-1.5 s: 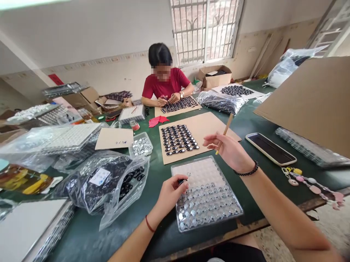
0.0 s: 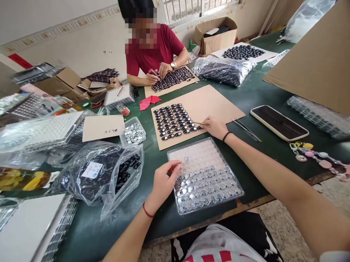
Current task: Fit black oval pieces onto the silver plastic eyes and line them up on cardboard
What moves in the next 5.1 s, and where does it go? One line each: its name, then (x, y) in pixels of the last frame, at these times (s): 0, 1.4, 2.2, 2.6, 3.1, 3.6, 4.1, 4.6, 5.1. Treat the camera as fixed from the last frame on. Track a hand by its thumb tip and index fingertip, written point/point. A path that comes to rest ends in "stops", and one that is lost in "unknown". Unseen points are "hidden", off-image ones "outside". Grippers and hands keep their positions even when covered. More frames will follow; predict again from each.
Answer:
wooden pick-up pencil with yellow tip: (201, 124) (192, 164) (200, 156) (207, 144) (205, 147) (206, 145) (203, 143) (203, 142) (206, 148)
handful of black oval pieces: hidden hidden hidden hidden hidden (154, 162) (172, 169) (175, 168) (177, 166)
silver plastic eye: hidden hidden (176, 167) (184, 153) (183, 157) (184, 154) (182, 154) (183, 152) (183, 157)
left hand: (179, 167)/(182, 164) (180, 168)/(180, 168) (181, 170)/(181, 163) (135, 149)/(133, 142) (140, 160)/(140, 158) (151, 154)/(160, 153) (171, 156)/(177, 158) (176, 159)/(180, 158) (184, 161)/(187, 165)
right hand: (202, 125)/(202, 127) (186, 167)/(182, 170) (190, 161)/(186, 162) (198, 149)/(194, 149) (197, 150)/(194, 150) (197, 148)/(194, 148) (195, 147)/(192, 148) (195, 146)/(192, 147) (198, 150)/(192, 152)

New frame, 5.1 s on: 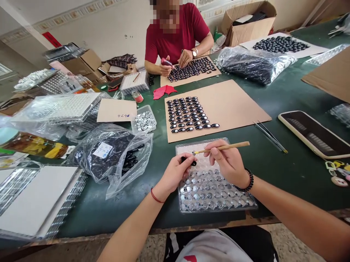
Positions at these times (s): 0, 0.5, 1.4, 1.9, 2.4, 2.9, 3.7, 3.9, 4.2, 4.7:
wooden pick-up pencil with yellow tip: (223, 148) (220, 157) (214, 167) (204, 144) (219, 117) (217, 116) (231, 115) (226, 133) (228, 163) (211, 160)
handful of black oval pieces: (185, 161) (184, 164) (185, 165) (185, 166) (185, 168) (183, 169) (179, 167) (179, 165) (182, 168) (187, 167)
black oval piece: (192, 162) (190, 161) (190, 163) (191, 164) (210, 123) stops
silver plastic eye: (194, 153) (193, 158) (193, 162) (194, 163) hidden hidden (212, 122) stops
left hand: (194, 157)/(196, 162) (198, 163)/(197, 161) (198, 164)/(199, 159) (198, 165)/(199, 161) (193, 162)/(193, 154) (189, 156)/(194, 154) (185, 153)/(190, 154) (184, 151)/(188, 151) (188, 154)/(191, 154) (195, 165)/(200, 155)
right hand: (213, 149)/(205, 150) (208, 160)/(201, 161) (204, 167)/(199, 170) (201, 150)/(201, 155) (210, 127)/(209, 126) (214, 119)/(213, 120) (220, 117)/(217, 122) (219, 130)/(214, 143) (224, 163)/(230, 173) (197, 162)/(204, 168)

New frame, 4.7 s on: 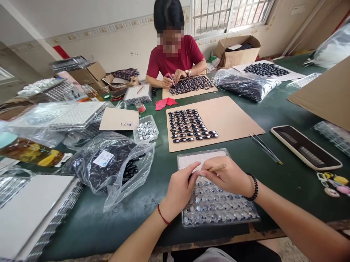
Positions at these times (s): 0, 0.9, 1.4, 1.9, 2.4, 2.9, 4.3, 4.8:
wooden pick-up pencil with yellow tip: (214, 169) (225, 163) (235, 157) (233, 160) (222, 174) (222, 176) (224, 180) (214, 170)
handful of black oval pieces: (191, 176) (181, 169) (181, 168) (186, 172) (192, 175) hidden hidden hidden
black oval piece: hidden hidden hidden hidden (198, 172) (197, 173) (196, 176) (193, 177)
silver plastic eye: hidden (200, 164) (203, 164) (202, 165) (201, 172) (201, 173) (199, 176) hidden
left hand: (199, 174)/(203, 164) (192, 165)/(193, 165) (189, 160)/(190, 157) (201, 170)/(197, 173) (206, 176)/(205, 169) (206, 175)/(205, 169) (205, 179)/(207, 173) (202, 177)/(206, 172)
right hand: (201, 171)/(207, 178) (212, 163)/(209, 168) (223, 157)/(217, 163) (220, 160)/(215, 165) (210, 175)/(208, 178) (208, 175)/(207, 179) (209, 175)/(210, 182) unknown

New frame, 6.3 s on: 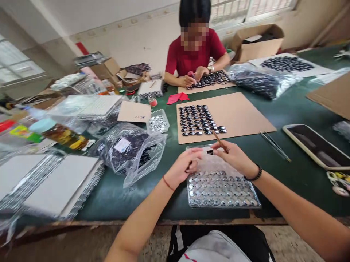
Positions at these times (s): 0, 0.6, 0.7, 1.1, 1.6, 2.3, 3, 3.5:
wooden pick-up pencil with yellow tip: (220, 142) (221, 116) (221, 116) (236, 114) (224, 155) (230, 166) (228, 168) (234, 159)
handful of black oval pieces: (189, 166) (188, 158) (188, 158) (194, 157) (197, 159) (203, 164) (198, 163) (192, 158)
black oval piece: (211, 152) (220, 122) stops
silver plastic eye: hidden hidden hidden hidden hidden hidden (209, 163) (210, 155)
left hand: (200, 154)/(202, 151) (194, 149)/(195, 144) (192, 147)/(195, 144) (198, 149)/(196, 154) (203, 153)/(200, 159) (209, 164)/(211, 164) (206, 161)/(206, 166) (202, 154)/(203, 160)
right hand: (214, 150)/(212, 147) (222, 120)/(221, 122) (221, 120)/(221, 122) (230, 115)/(224, 126) (221, 161)/(227, 168) (217, 166)/(217, 169) (219, 168)/(215, 168) (223, 158)/(219, 160)

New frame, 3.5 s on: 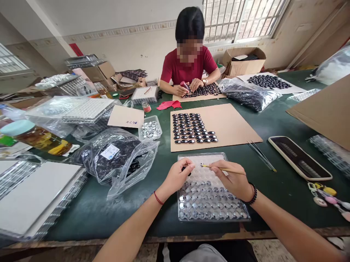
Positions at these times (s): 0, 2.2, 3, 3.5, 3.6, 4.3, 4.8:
wooden pick-up pencil with yellow tip: (224, 170) (227, 160) (225, 178) (222, 179) (221, 179) (224, 161) (209, 168)
black oval piece: hidden (175, 164) (198, 175) stops
silver plastic eye: (202, 165) (200, 164) (202, 175) (202, 176) (202, 175) (198, 173) hidden
left hand: (194, 164)/(194, 170) (187, 159)/(188, 164) (206, 181)/(206, 173) (206, 181)/(207, 174) (206, 180)/(206, 173) (198, 171)/(203, 173) (200, 172)/(202, 165)
right hand: (214, 169)/(210, 170) (219, 160)/(212, 162) (215, 177)/(210, 179) (212, 179)/(208, 181) (211, 179)/(207, 182) (221, 158)/(219, 172) (204, 177)/(200, 177)

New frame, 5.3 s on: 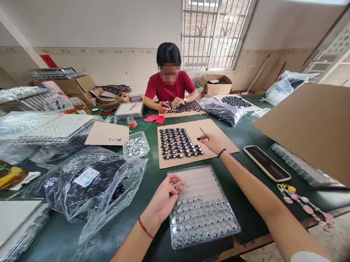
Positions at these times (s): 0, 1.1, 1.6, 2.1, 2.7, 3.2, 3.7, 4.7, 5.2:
wooden pick-up pencil with yellow tip: (205, 134) (211, 176) (222, 176) (227, 179) (225, 183) (215, 193) (215, 197) hidden hidden
black oval piece: hidden hidden (184, 191) (186, 193) (190, 192) (194, 192) (193, 191) (197, 202) hidden
silver plastic eye: hidden hidden (203, 185) (201, 187) (198, 184) (197, 192) (196, 191) hidden hidden
left hand: (178, 192)/(177, 176) (180, 175)/(181, 176) (196, 188)/(193, 194) (198, 192)/(197, 186) (200, 193)/(197, 194) (200, 199)/(200, 190) (201, 196)/(200, 189) (207, 209)/(205, 190) (131, 184)/(130, 178)
right hand: (203, 141)/(201, 139) (204, 181)/(204, 189) (210, 178)/(209, 186) (215, 180)/(211, 186) (211, 183)/(210, 185) (203, 193)/(203, 197) (202, 199)/(203, 204) unknown

